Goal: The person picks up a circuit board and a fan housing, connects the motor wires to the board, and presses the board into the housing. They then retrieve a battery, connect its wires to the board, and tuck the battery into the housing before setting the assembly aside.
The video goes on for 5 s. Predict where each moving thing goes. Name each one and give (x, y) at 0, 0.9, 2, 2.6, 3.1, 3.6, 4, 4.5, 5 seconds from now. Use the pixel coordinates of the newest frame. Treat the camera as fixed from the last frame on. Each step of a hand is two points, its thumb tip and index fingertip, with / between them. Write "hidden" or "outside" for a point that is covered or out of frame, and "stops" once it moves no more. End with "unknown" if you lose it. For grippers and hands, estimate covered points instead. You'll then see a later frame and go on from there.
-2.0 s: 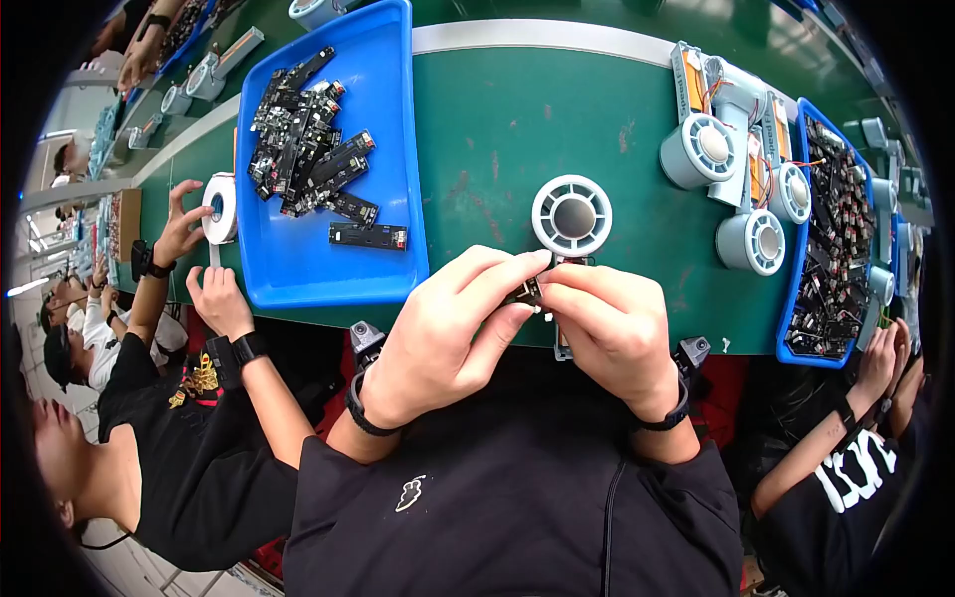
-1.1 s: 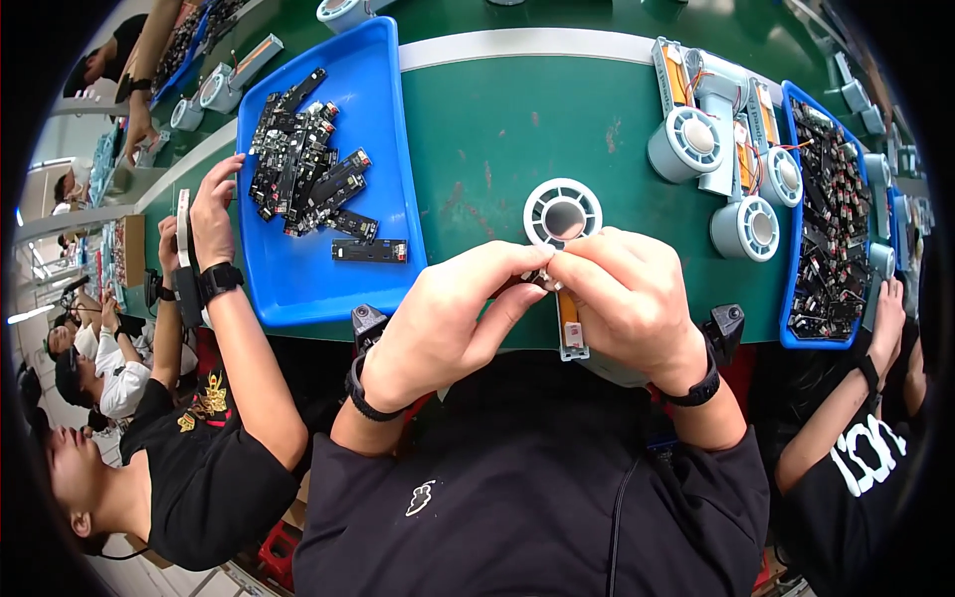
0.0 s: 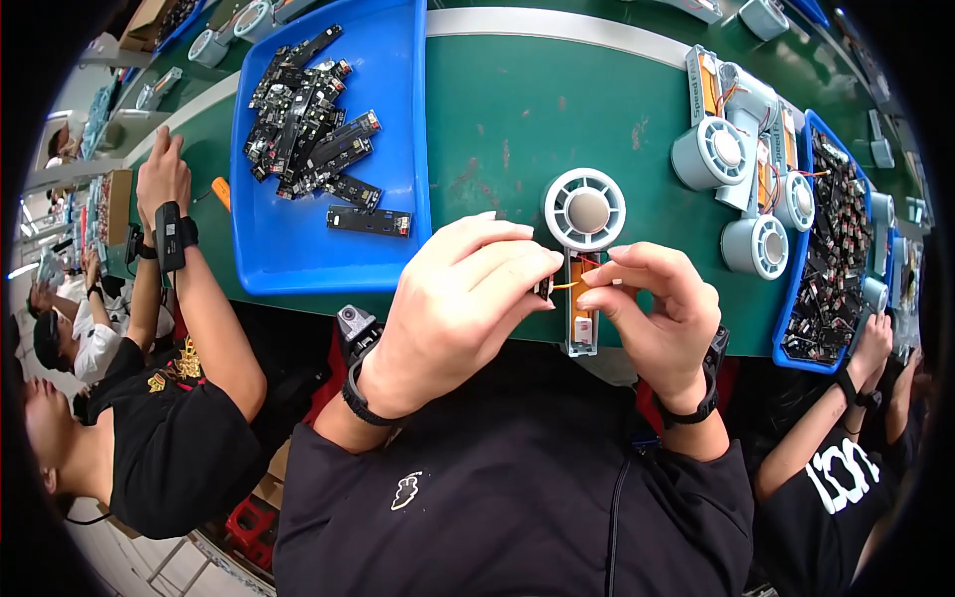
black circuit board: (545, 285) (542, 267) hidden (499, 248) (530, 236) (543, 202) (535, 200) (528, 196) (580, 311)
left hand: (534, 298)/(548, 256) (546, 300)/(569, 257) (583, 303)/(594, 268) (549, 297)/(561, 258) (563, 305)/(586, 266) (566, 295)/(596, 267) (556, 288)/(583, 267) (559, 283)/(587, 258) (589, 304)/(608, 249)
right hand: (585, 293)/(604, 267) (580, 279)/(575, 270) (579, 300)/(593, 285) (600, 274)/(610, 261) (595, 287)/(593, 277) (594, 278)/(587, 271) (585, 273)/(581, 267) (593, 283)/(582, 263) (622, 326)/(633, 314)

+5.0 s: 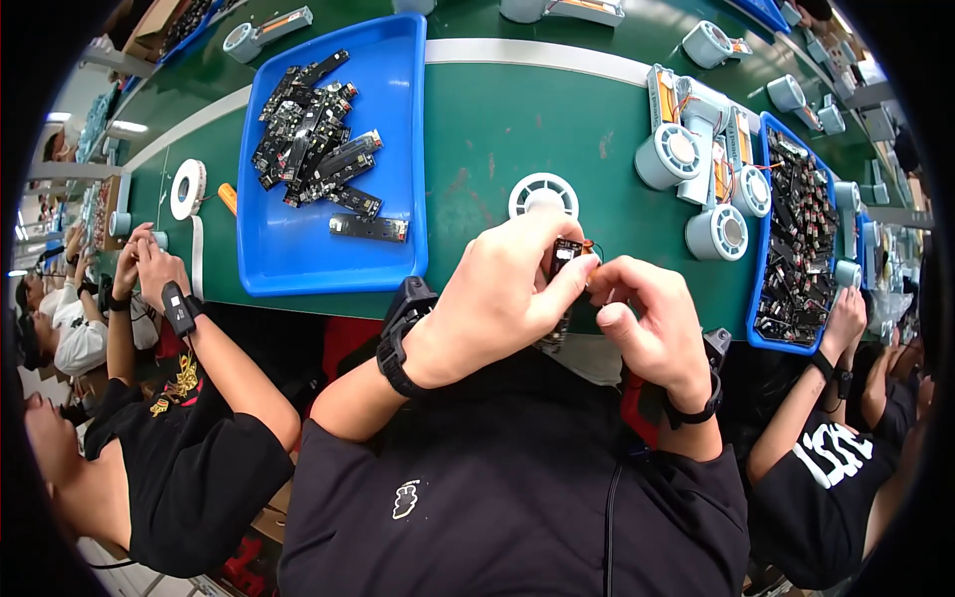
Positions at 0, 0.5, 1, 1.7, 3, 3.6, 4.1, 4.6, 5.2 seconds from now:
light blue fan housing with battery: (545, 224) (572, 270) (571, 253) (560, 219) (555, 232) (555, 246) outside (797, 4) (797, 4)
black circuit board: (561, 276) (622, 270) (612, 248) hidden (593, 264) (584, 277) outside (814, 13) (814, 13)
light blue fan housing with battery: (418, 4) (418, 4) (418, 4) (418, 4) (418, 4) (418, 4) (418, 4) (764, 30) (623, 44)
left hand: (568, 271)/(580, 224) (571, 254)/(588, 245) (577, 264)/(577, 254) (573, 243)/(573, 227) (540, 263)/(541, 250) (530, 251)/(533, 249) outside (737, 35)/(721, 6) (589, 22)/(630, 23)
right hand: (598, 288)/(606, 278) (609, 292)/(614, 277) (607, 260)/(614, 252) (604, 262)/(602, 234) (576, 270)/(587, 236) (591, 275)/(575, 239) (667, 302)/(683, 266) (692, 273)/(699, 259) (678, 266)/(685, 255)

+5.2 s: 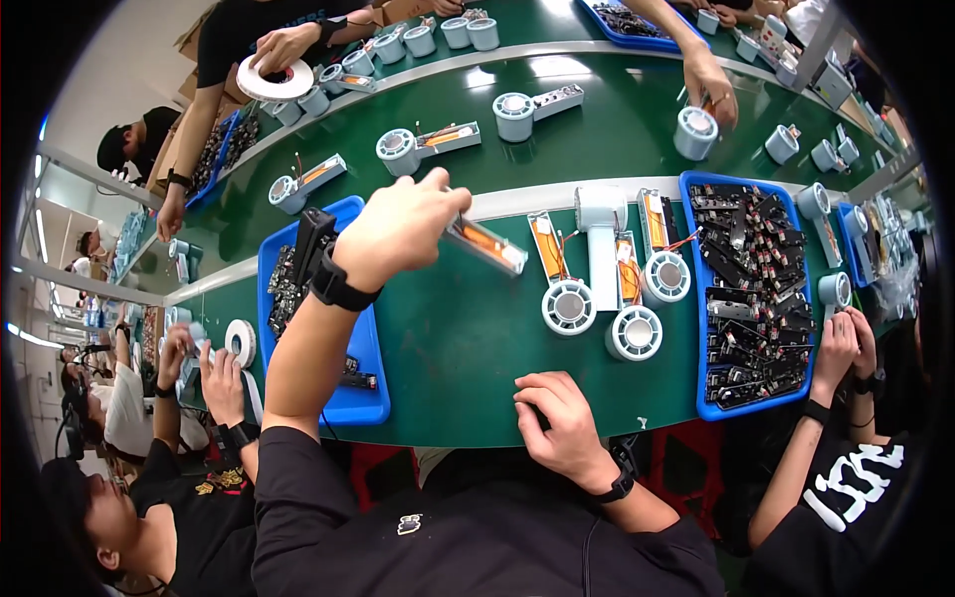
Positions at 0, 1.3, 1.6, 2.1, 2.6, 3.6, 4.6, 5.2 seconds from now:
light blue fan housing with battery: (460, 231) (532, 256) stops
light blue fan housing with battery: (419, 146) (493, 240) (496, 258) stops
light blue fan housing with battery: (301, 184) (301, 184) (301, 184) (446, 313) (489, 405) stops
black circuit board: hidden hidden hidden hidden hidden (402, 467) (454, 428) (475, 429)
left hand: (418, 235)/(458, 210) (491, 302)/(479, 238) (408, 214)/(406, 158) (405, 330)/(409, 317) (359, 390)/(351, 374) (386, 443)/(390, 436) (448, 435)/(460, 414) (472, 437)/(480, 417)
right hand: (522, 407)/(522, 400) (507, 410)/(505, 406) (504, 414)/(501, 409) (491, 427)/(487, 422) (484, 444)/(483, 429) (483, 423)/(479, 403) (471, 424)/(464, 415) (493, 426)/(491, 422)

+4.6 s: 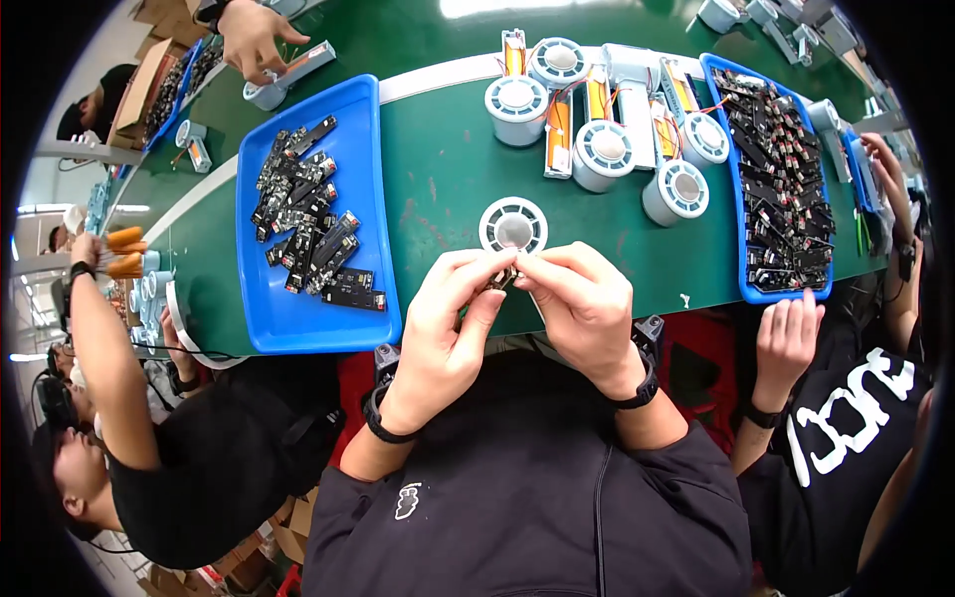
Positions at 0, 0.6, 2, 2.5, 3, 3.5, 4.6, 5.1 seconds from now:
black circuit board: (503, 279) (531, 280) hidden hidden hidden hidden (479, 285) hidden
left hand: (494, 292)/(512, 256) (526, 294)/(537, 263) (404, 431)/(395, 409) (414, 416)/(400, 394) (444, 418)/(431, 396) (428, 399)/(403, 380) (476, 299)/(478, 263) (444, 338)/(433, 307)
right hand: (525, 274)/(519, 255) (554, 276)/(555, 267) (458, 372)/(449, 374) (480, 355)/(480, 353) (535, 333)/(545, 323) (507, 343)/(497, 317) (492, 277)/(487, 264) (482, 309)/(458, 297)

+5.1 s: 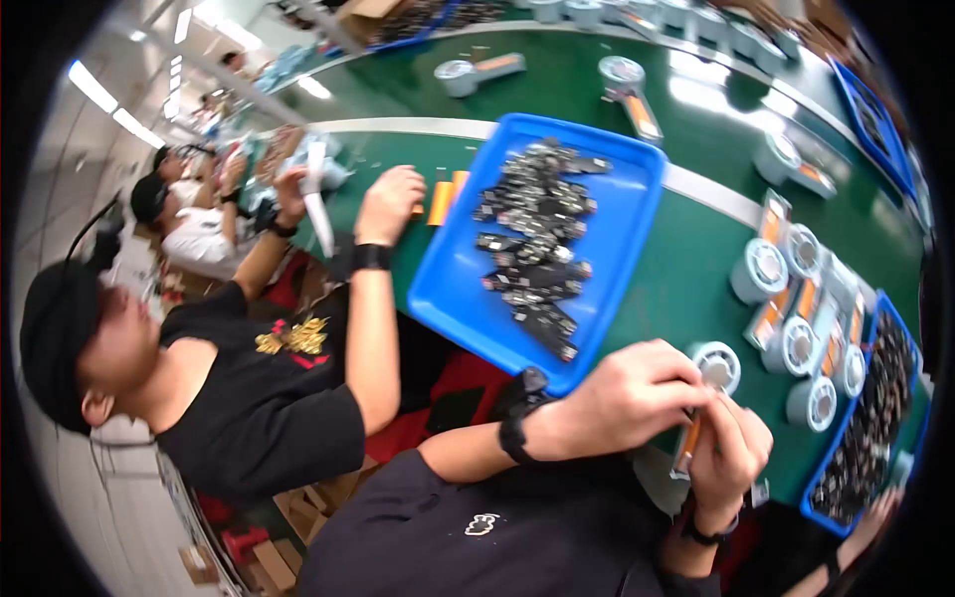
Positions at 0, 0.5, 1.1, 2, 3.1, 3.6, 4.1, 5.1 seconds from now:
black circuit board: hidden hidden hidden (677, 404) (689, 347) (687, 343) (684, 374) (673, 442)
left hand: (684, 414)/(707, 393) (680, 440)/(681, 434) (681, 444)/(674, 440) (676, 388)/(685, 367) (678, 397)/(707, 383) (671, 408)/(703, 397) (663, 468)/(682, 440) (664, 474)/(675, 442)
right hand: (712, 407)/(711, 392) (711, 435)/(713, 412) (717, 431)/(720, 412) (678, 413)/(688, 393) (705, 394)/(712, 385) (698, 408)/(701, 393) (696, 437)/(696, 420) (691, 440)/(697, 429)

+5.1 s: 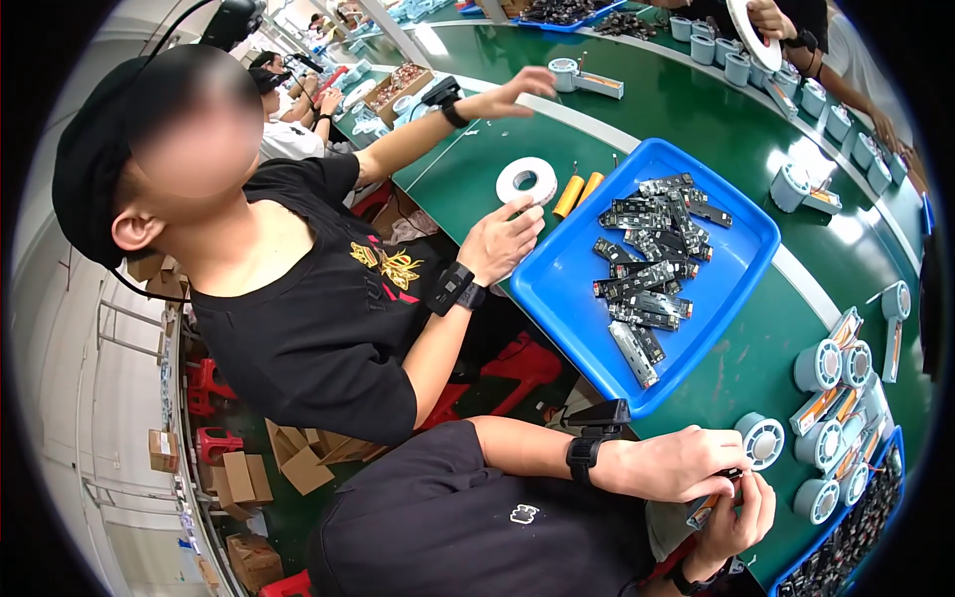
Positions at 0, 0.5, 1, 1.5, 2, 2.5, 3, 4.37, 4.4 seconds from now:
black circuit board: (731, 475) (731, 482) (725, 488) (709, 495) (757, 493) (770, 477) (774, 473) (747, 488) (749, 486)
left hand: (724, 497)/(739, 471) (719, 501)/(736, 479) (717, 511)/(729, 492) (730, 487)/(740, 469) (755, 460)/(774, 465) (758, 468)/(763, 462) (764, 455)/(770, 450) (741, 472)/(744, 457) (740, 469)/(745, 454)
right hand: (738, 480)/(748, 470) (739, 480)/(748, 483) (742, 482)/(747, 499) (732, 491)/(743, 493) (744, 496)/(755, 488) (767, 477)/(774, 476) (769, 478)/(776, 469) (743, 478)/(758, 459) (743, 477)/(758, 458)

